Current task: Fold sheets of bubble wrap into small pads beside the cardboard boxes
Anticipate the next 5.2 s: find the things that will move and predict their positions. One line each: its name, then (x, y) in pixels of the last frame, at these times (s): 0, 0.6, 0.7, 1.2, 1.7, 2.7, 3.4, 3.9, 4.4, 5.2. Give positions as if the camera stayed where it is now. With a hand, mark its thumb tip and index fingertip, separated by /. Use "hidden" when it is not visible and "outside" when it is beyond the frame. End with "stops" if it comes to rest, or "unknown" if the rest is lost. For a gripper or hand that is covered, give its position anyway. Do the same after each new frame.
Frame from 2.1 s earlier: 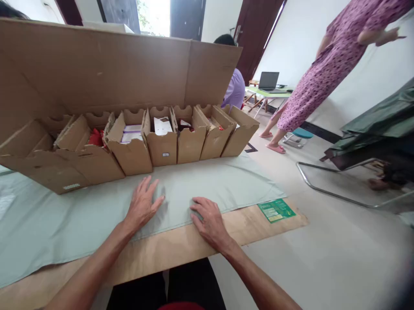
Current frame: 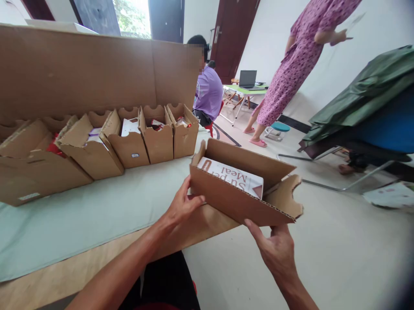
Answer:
cardboard file box with a white Su-per Meal carton: (241, 185) (174, 154) (174, 155) (174, 156) (171, 156) (180, 149) stops
left hand: (205, 195)/(200, 173) (155, 180)/(144, 162) (156, 182)/(143, 164) (154, 184)/(142, 163) (151, 184)/(137, 165) (149, 196)/(135, 175) (159, 247)/(160, 221) unknown
right hand: (247, 215)/(257, 203) (189, 167)/(192, 158) (190, 166)/(192, 158) (189, 169)/(193, 157) (186, 170)/(190, 157) (186, 179)/(190, 174) (123, 206)/(127, 204) (81, 182)/(87, 182) (69, 219)/(68, 212) (51, 247)/(39, 244)

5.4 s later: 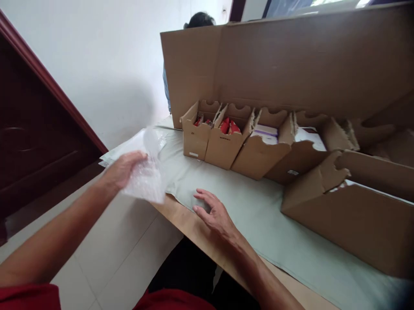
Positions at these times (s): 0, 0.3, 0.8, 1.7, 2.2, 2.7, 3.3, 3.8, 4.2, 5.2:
cardboard file box with a white Su-per Meal carton: (356, 211) (356, 211) (356, 211) (356, 211) (404, 233) outside stops
clear bubble wrap sheet: (141, 167) (234, 244) outside (260, 267) (265, 270) (268, 275) (252, 258) (262, 277) (263, 277) (259, 265)
left hand: (148, 156)/(148, 160) (226, 221)/(228, 217) outside (257, 279)/(256, 281) (266, 289)/(259, 287) (269, 288)/(253, 286) (275, 291)/(274, 292) (275, 295)/(266, 291) (252, 304)/(250, 304) (207, 211)/(199, 211)
right hand: (194, 205)/(190, 196) (279, 267)/(253, 219) outside outside outside unknown

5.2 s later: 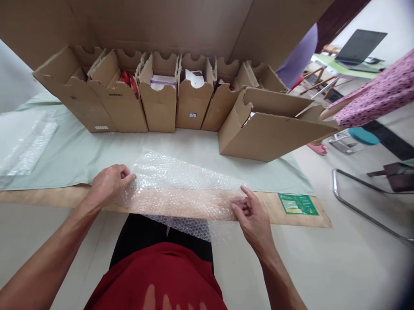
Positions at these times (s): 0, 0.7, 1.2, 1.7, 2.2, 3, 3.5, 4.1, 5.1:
clear bubble wrap sheet: (181, 191) (163, 164) (166, 163) (166, 163) (166, 163) (175, 175) (172, 175) (172, 175) (179, 179)
left hand: (133, 175)/(128, 180) (110, 158)/(105, 156) (93, 176)/(91, 165) (157, 161)/(160, 151) (119, 169)/(115, 156) (126, 175)/(119, 165) (169, 173)/(171, 158) (157, 202)/(160, 181) (131, 181)/(129, 179)
right hand: (234, 203)/(239, 187) (212, 161)/(214, 145) (228, 185)/(227, 174) (185, 163)/(180, 151) (213, 183)/(214, 171) (228, 191)/(231, 193) (181, 173)/(182, 158) (211, 204)/(207, 194) (233, 197)/(230, 197)

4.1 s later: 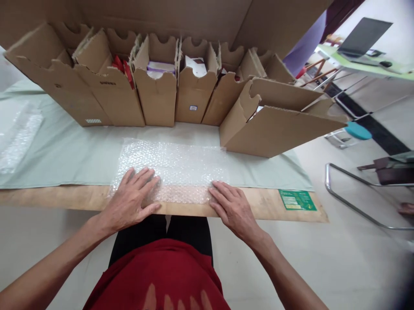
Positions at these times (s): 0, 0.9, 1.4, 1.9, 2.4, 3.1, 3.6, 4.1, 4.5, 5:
clear bubble wrap sheet: (171, 172) (180, 175) (177, 173) (184, 171) (180, 171) (186, 183) (181, 194) (182, 184) (182, 159) (182, 159)
left hand: (157, 200)/(159, 178) (128, 179)/(126, 176) (129, 169)/(125, 168) (149, 175)/(148, 154) (123, 172)/(122, 162) (134, 149)/(136, 146) (175, 151)/(185, 145) (168, 204)/(182, 192) (171, 175)/(170, 157) (172, 182)/(176, 169)
right hand: (213, 201)/(209, 190) (236, 194)/(232, 194) (232, 180)/(232, 177) (229, 178)/(229, 166) (235, 184)/(230, 178) (232, 200)/(231, 187) (184, 240)/(188, 213) (208, 219)/(201, 210) (194, 179)/(200, 156) (185, 191)/(178, 178)

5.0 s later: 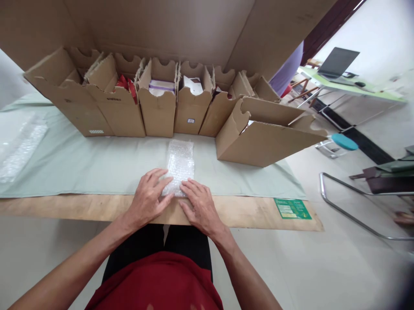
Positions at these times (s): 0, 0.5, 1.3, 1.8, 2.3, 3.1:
cardboard file box with a white Su-per Meal carton: (265, 133) (265, 133) (265, 133) (265, 133) (265, 133) (279, 135)
clear bubble wrap sheet: (180, 169) (181, 181) (176, 187) (187, 206) (236, 188) (312, 124)
left hand: (170, 191)/(174, 179) (166, 193)/(169, 191) (166, 195)/(165, 181) (180, 211)/(179, 183) (186, 207)/(181, 180) (258, 134)/(269, 132)
right hand: (183, 200)/(176, 187) (189, 188)/(185, 183) (185, 193)/(181, 189) (186, 217)/(186, 184) (247, 190)/(249, 190) (323, 124)/(324, 124)

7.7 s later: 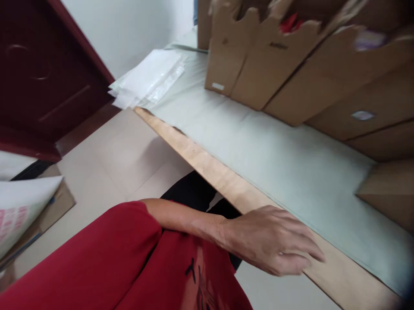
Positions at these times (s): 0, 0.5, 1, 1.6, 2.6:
cardboard file box with a white Su-per Meal carton: (391, 191) (391, 191) hidden outside (358, 204)
left hand: (307, 255)/(315, 256) (406, 218)/(413, 178) outside (377, 209)/(351, 177) (313, 189)/(298, 154)

